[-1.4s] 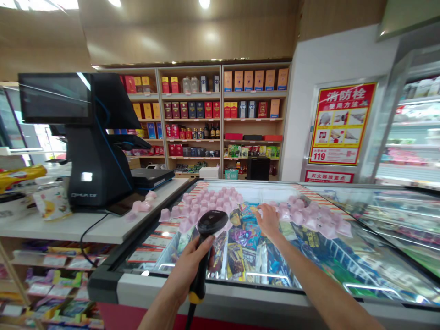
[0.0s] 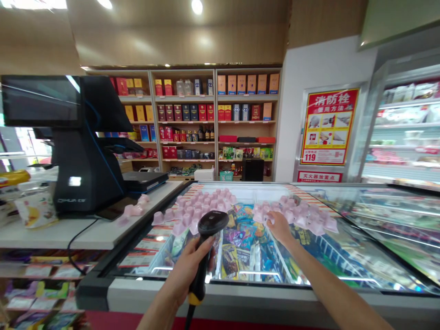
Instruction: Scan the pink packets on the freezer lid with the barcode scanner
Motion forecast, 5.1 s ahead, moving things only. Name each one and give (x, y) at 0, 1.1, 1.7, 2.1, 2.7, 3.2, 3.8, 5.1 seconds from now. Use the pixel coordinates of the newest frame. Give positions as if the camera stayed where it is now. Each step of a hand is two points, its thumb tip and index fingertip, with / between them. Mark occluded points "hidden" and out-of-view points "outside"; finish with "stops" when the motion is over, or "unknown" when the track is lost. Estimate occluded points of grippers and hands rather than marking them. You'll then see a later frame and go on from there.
black and yellow barcode scanner: (206, 247) (204, 252) (208, 251) (193, 249) (183, 248) (204, 250) (193, 244) (198, 245)
pink jelly packet: hidden hidden hidden hidden (220, 210) (238, 208) hidden hidden
left hand: (215, 237)/(213, 248) (211, 241)/(212, 250) (215, 242)/(214, 250) (200, 238)/(203, 245) (191, 239)/(191, 248) (211, 240)/(212, 250) (202, 233)/(202, 242) (206, 235)/(206, 242)
right hand: (270, 220)/(266, 215) (244, 208)/(245, 207) (244, 211)/(243, 205) (257, 214)/(256, 211) (223, 212)/(219, 209) (243, 204)/(242, 202) (248, 212)/(246, 210) (239, 213)/(233, 207)

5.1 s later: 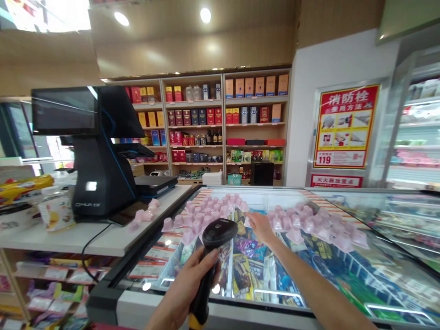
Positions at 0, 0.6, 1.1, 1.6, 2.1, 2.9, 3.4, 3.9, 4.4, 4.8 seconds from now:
black and yellow barcode scanner: (211, 260) (192, 263) (190, 265) (223, 270) (212, 263) (195, 269) (216, 271) (200, 269) (164, 283) (182, 280)
pink jelly packet: hidden hidden hidden (258, 217) (267, 218) hidden hidden hidden hidden hidden
pink jelly packet: hidden hidden hidden hidden hidden (235, 219) (253, 218) (264, 225) hidden hidden
pink jelly packet: hidden hidden hidden hidden hidden hidden hidden hidden (208, 225) (231, 221)
left hand: (220, 250)/(220, 257) (200, 253)/(201, 263) (199, 253)/(200, 266) (231, 256)/(230, 267) (222, 253)/(221, 262) (205, 257)/(206, 268) (224, 261)/(225, 268) (209, 259)/(211, 264) (173, 272)/(174, 282) (190, 268)/(191, 276)
right hand: (251, 221)/(245, 215) (267, 217)/(263, 212) (228, 221)/(224, 218) (261, 211)/(260, 209) (269, 226)/(264, 222) (240, 219)/(236, 218) (259, 217)/(257, 216) (269, 228)/(266, 224) (206, 231)/(205, 222) (237, 216)/(235, 216)

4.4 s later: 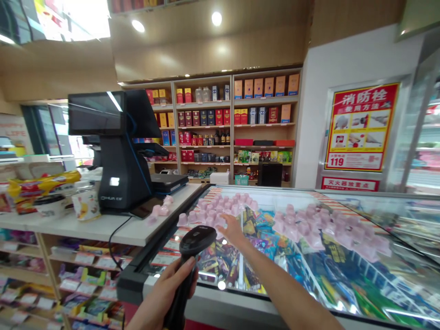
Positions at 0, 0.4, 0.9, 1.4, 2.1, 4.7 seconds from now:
black and yellow barcode scanner: (189, 268) (205, 266) (225, 258) (251, 235) (285, 237) (314, 231)
pink jelly packet: (221, 221) (243, 218) (256, 225) hidden hidden hidden
left hand: (197, 259)/(197, 268) (213, 256)/(213, 264) (234, 248)/(233, 255) (256, 224)/(256, 230) (204, 221)/(202, 223) unknown
right hand: (219, 226)/(218, 218) (248, 214)/(247, 214) (258, 225)/(254, 217) (274, 219)/(270, 214) (278, 224)/(272, 229) (307, 218)/(300, 222)

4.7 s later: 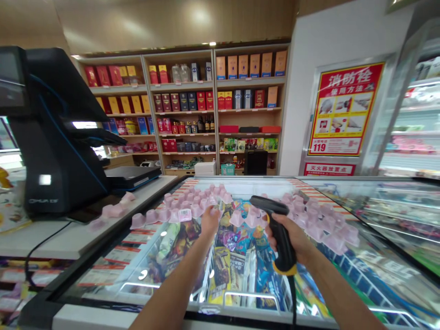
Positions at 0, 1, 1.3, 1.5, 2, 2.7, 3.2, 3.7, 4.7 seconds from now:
black and yellow barcode scanner: (278, 232) (271, 236) (258, 239) (250, 244) (274, 231) (279, 232) (235, 261) (254, 240) (265, 232)
pink jelly packet: hidden hidden (194, 207) (190, 210) (216, 219) hidden hidden hidden hidden
right hand: (272, 216)/(266, 221) (264, 222)/(257, 223) (250, 226)/(245, 231) (241, 229)/(239, 237) (266, 216)/(263, 222) (270, 218)/(268, 222) (225, 240)/(225, 250) (245, 225)/(243, 232) (259, 218)/(255, 222)

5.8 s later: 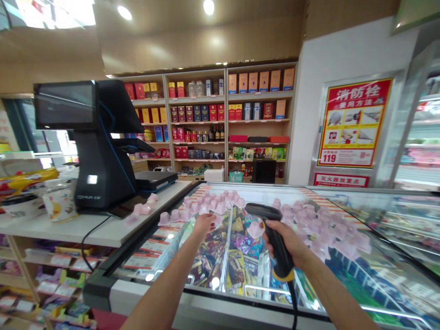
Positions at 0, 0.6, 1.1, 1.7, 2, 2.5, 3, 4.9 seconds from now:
black and yellow barcode scanner: (274, 238) (293, 231) (278, 233) (267, 240) (264, 245) (294, 234) (286, 228) (282, 232)
pink jelly packet: (216, 220) (255, 225) (251, 224) hidden hidden hidden hidden hidden
pink jelly packet: hidden hidden hidden (204, 209) (212, 207) (239, 230) (254, 224) hidden
left hand: (215, 214)/(216, 215) (252, 227)/(251, 220) (206, 210)/(205, 202) (203, 205)/(205, 206) (207, 204)/(210, 205) (238, 224)/(236, 221) (248, 221)/(245, 213) (254, 235)/(254, 224)
right hand: (267, 222)/(263, 228) (287, 216)/(283, 221) (271, 220)/(267, 226) (259, 224)/(256, 231) (254, 228)/(251, 237) (285, 219)/(282, 224) (279, 215)/(275, 219) (274, 219)/(274, 222)

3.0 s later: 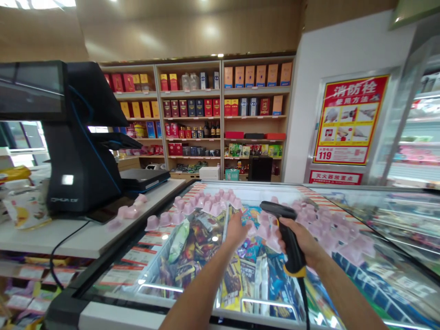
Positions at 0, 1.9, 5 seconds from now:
left hand: (245, 224)/(242, 215) (251, 239)/(251, 227) unknown

